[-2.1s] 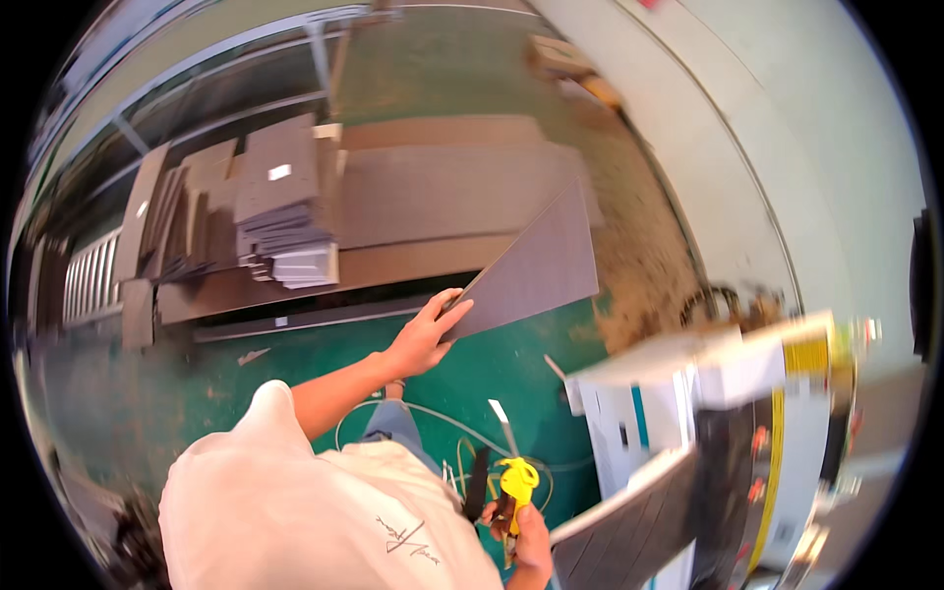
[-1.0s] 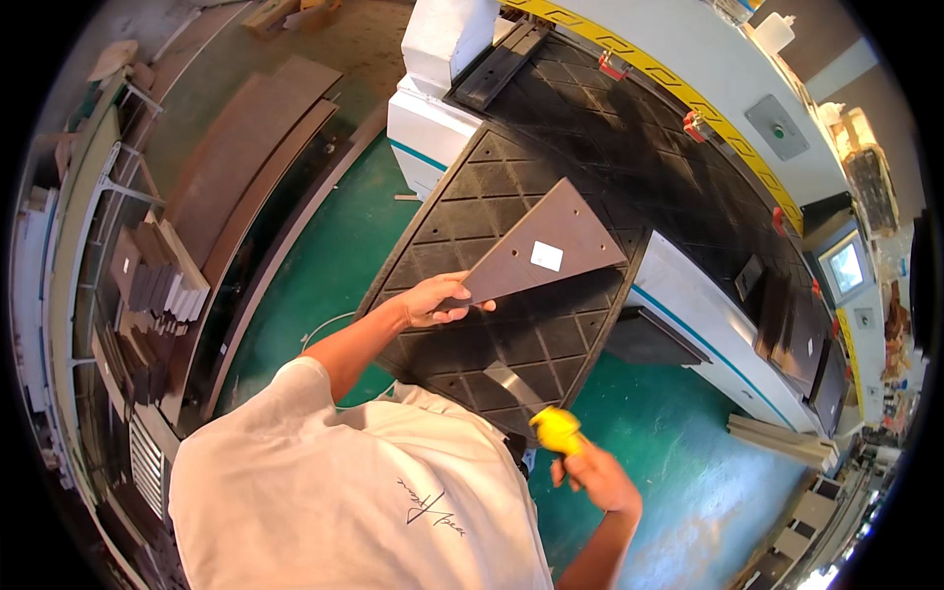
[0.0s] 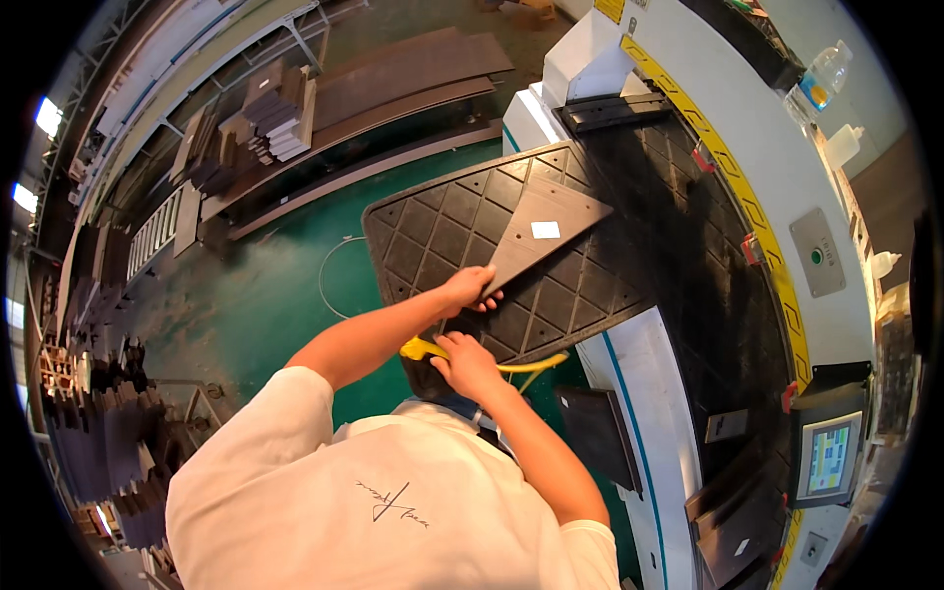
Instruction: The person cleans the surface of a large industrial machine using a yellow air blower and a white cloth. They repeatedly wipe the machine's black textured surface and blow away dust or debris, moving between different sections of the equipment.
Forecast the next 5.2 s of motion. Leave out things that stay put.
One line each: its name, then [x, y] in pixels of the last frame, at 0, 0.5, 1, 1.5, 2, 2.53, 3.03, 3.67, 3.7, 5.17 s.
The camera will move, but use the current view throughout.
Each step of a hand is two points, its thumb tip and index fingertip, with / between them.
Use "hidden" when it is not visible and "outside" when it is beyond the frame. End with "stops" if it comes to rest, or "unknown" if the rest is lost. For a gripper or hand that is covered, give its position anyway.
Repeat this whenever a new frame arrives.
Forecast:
yellow air blow gun: [423, 350] [454, 335] stops
small metal scraper blade: hidden hidden [864, 255] [883, 303] [643, 362] [631, 345] stops
left hand: [494, 264]/[500, 281] [541, 320]/[573, 300] [593, 332]/[607, 295] [607, 316]/[624, 290] [617, 288]/[622, 262] [611, 269]/[614, 249] stops
right hand: [434, 358]/[437, 339] [821, 332]/[822, 328] [856, 249]/[878, 242] [880, 302]/[887, 298] [648, 362]/[645, 361] [633, 344]/[630, 344] [636, 349]/[634, 348] [639, 353]/[638, 354] [638, 347]/[637, 348] [634, 343]/[632, 346]

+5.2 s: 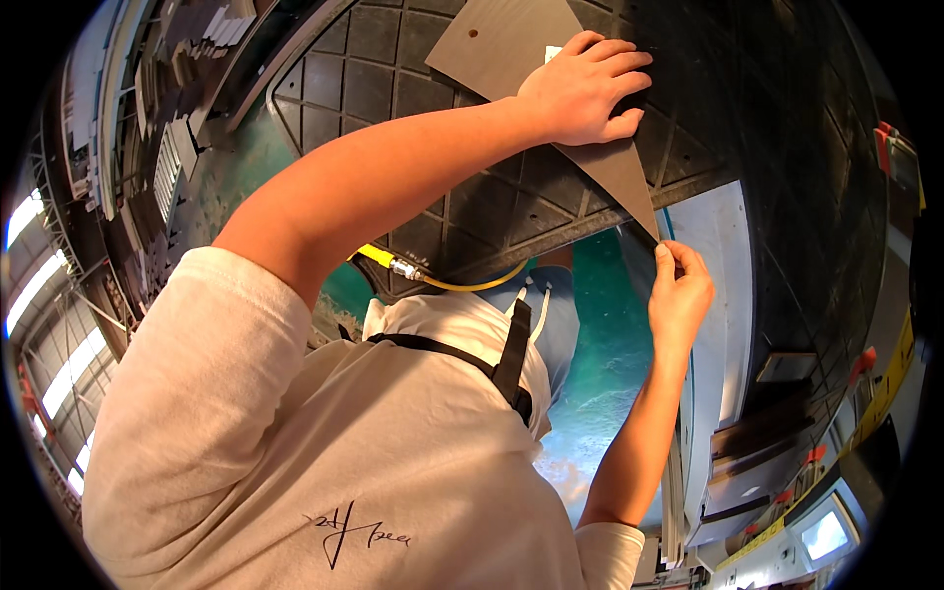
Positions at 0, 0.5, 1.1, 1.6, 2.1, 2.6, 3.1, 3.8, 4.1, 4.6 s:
triangular brown wooden panel: hidden [528, 60] [528, 61] [528, 63] [528, 62] [540, 65] [600, 79] [547, 158] stops
small metal scraper blade: [659, 245] [658, 237] [656, 239] [659, 240] [656, 237] [655, 290] [637, 337] [645, 266] [647, 279] [651, 295]
right hand: [667, 245]/[666, 243] [662, 240]/[662, 238] [662, 240]/[663, 236] [665, 243]/[664, 238] [665, 243]/[665, 237] [660, 279]/[656, 278] [647, 319]/[643, 316] [650, 269]/[649, 267] [649, 282]/[649, 277] [656, 287]/[652, 288]

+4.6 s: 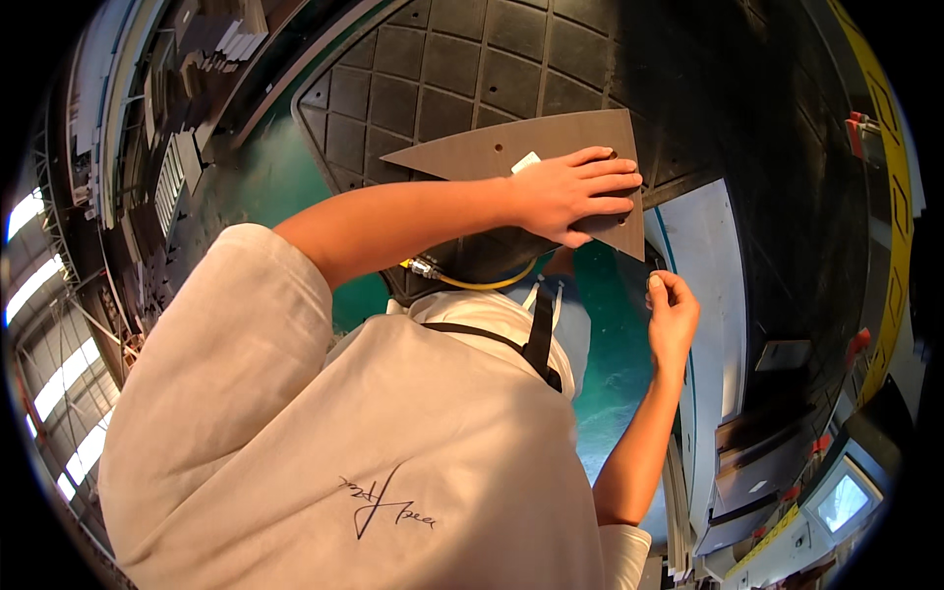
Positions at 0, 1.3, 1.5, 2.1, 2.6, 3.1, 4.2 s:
triangular brown wooden panel: [553, 162] [537, 197] [536, 198] [538, 196] [534, 185] [548, 134] hidden
small metal scraper blade: [649, 285] [651, 300] [663, 236] [664, 233] [679, 235] [619, 295] [705, 396]
left hand: [587, 235]/[631, 205] [606, 199]/[614, 181] [587, 182]/[584, 170] [588, 185]/[582, 173] [612, 194]/[601, 183] [644, 141]/[657, 94] unknown
right hand: [653, 276]/[649, 278] [659, 281]/[656, 277] [668, 233]/[667, 230] [669, 237]/[670, 235] [672, 241]/[672, 240] [637, 263]/[631, 255] [719, 386]/[723, 374]

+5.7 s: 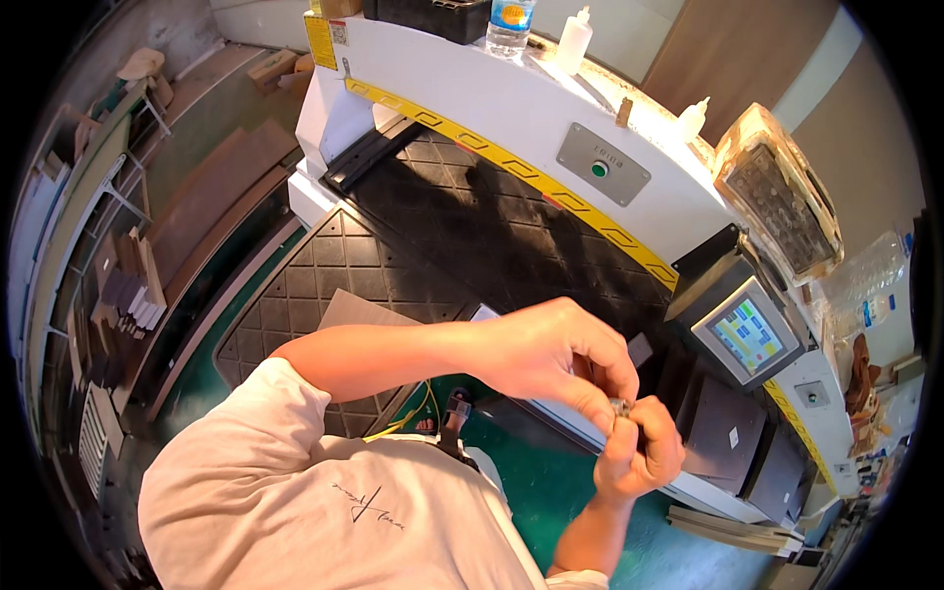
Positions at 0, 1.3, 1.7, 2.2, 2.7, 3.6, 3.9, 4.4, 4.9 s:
triangular brown wooden panel: [360, 316] [365, 335] [362, 342] stops
small metal scraper blade: [621, 409] [499, 382] [482, 360] stops
left hand: [603, 421]/[622, 401] [422, 316]/[413, 315] stops
right hand: [619, 414]/[624, 417] [506, 380]/[501, 380] [485, 357]/[485, 357] [489, 363]/[491, 360] [488, 357]/[491, 357] stops

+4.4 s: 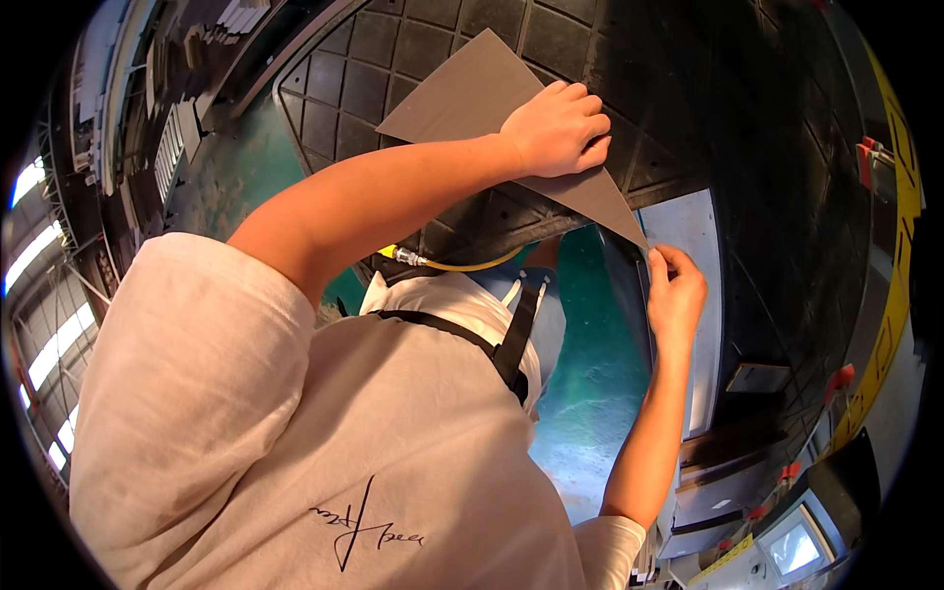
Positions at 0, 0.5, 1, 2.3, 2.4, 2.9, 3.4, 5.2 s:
triangular brown wooden panel: [496, 118] [497, 118] [498, 119] [517, 115] [513, 114] [502, 116] [534, 116] [529, 130]
small metal scraper blade: [649, 249] [649, 250] [656, 264] [750, 362] [751, 383] [484, 121] [449, 91] [565, 33]
right hand: [655, 253]/[656, 250] [654, 253]/[656, 247] [660, 265]/[661, 258] [741, 379]/[746, 379] [746, 401]/[752, 402] [482, 114]/[479, 115] [451, 105]/[455, 94] [565, 29]/[564, 25]

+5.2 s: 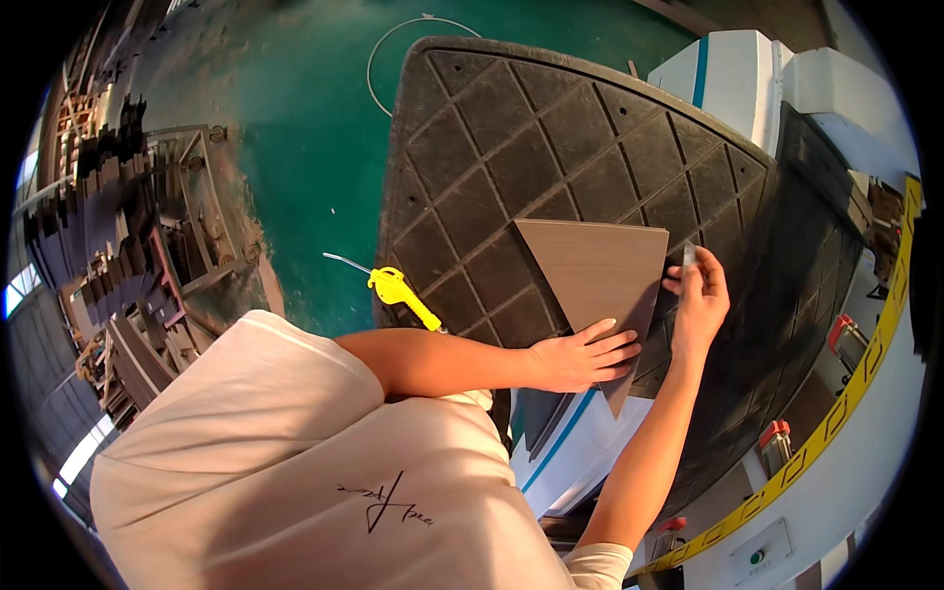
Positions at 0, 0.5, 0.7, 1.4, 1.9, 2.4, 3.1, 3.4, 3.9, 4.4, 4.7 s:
triangular brown wooden panel: [599, 286] [600, 285] [594, 282] [606, 296] [606, 296] [606, 296] [610, 276] [651, 338] [608, 295] [630, 306] [697, 308]
yellow air blow gun: [398, 292] [398, 292] [398, 292] [406, 300] [451, 403] [469, 371] [494, 506] [506, 506] [566, 472] [548, 463] [589, 516]
small metal scraper blade: [689, 258] [696, 247] [694, 348] outside hidden hidden hidden hidden hidden hidden hidden
left hand: [593, 378]/[626, 359] [590, 382]/[624, 362] [579, 382]/[619, 364] [407, 293]/[432, 286] [463, 379]/[470, 378] [464, 359]/[483, 358] [613, 384]/[638, 389] [766, 364]/[771, 328] [584, 196]/[563, 188] [572, 233]/[604, 203] [620, 273]/[640, 239]
right hand: [693, 260]/[692, 248] [696, 255]/[694, 247] [699, 352]/[706, 350] outside [494, 452]/[541, 406] [457, 362]/[472, 349] [482, 498]/[490, 487] [487, 501]/[508, 475] [541, 462]/[575, 454] [517, 455]/[543, 431] [573, 487]/[584, 479]

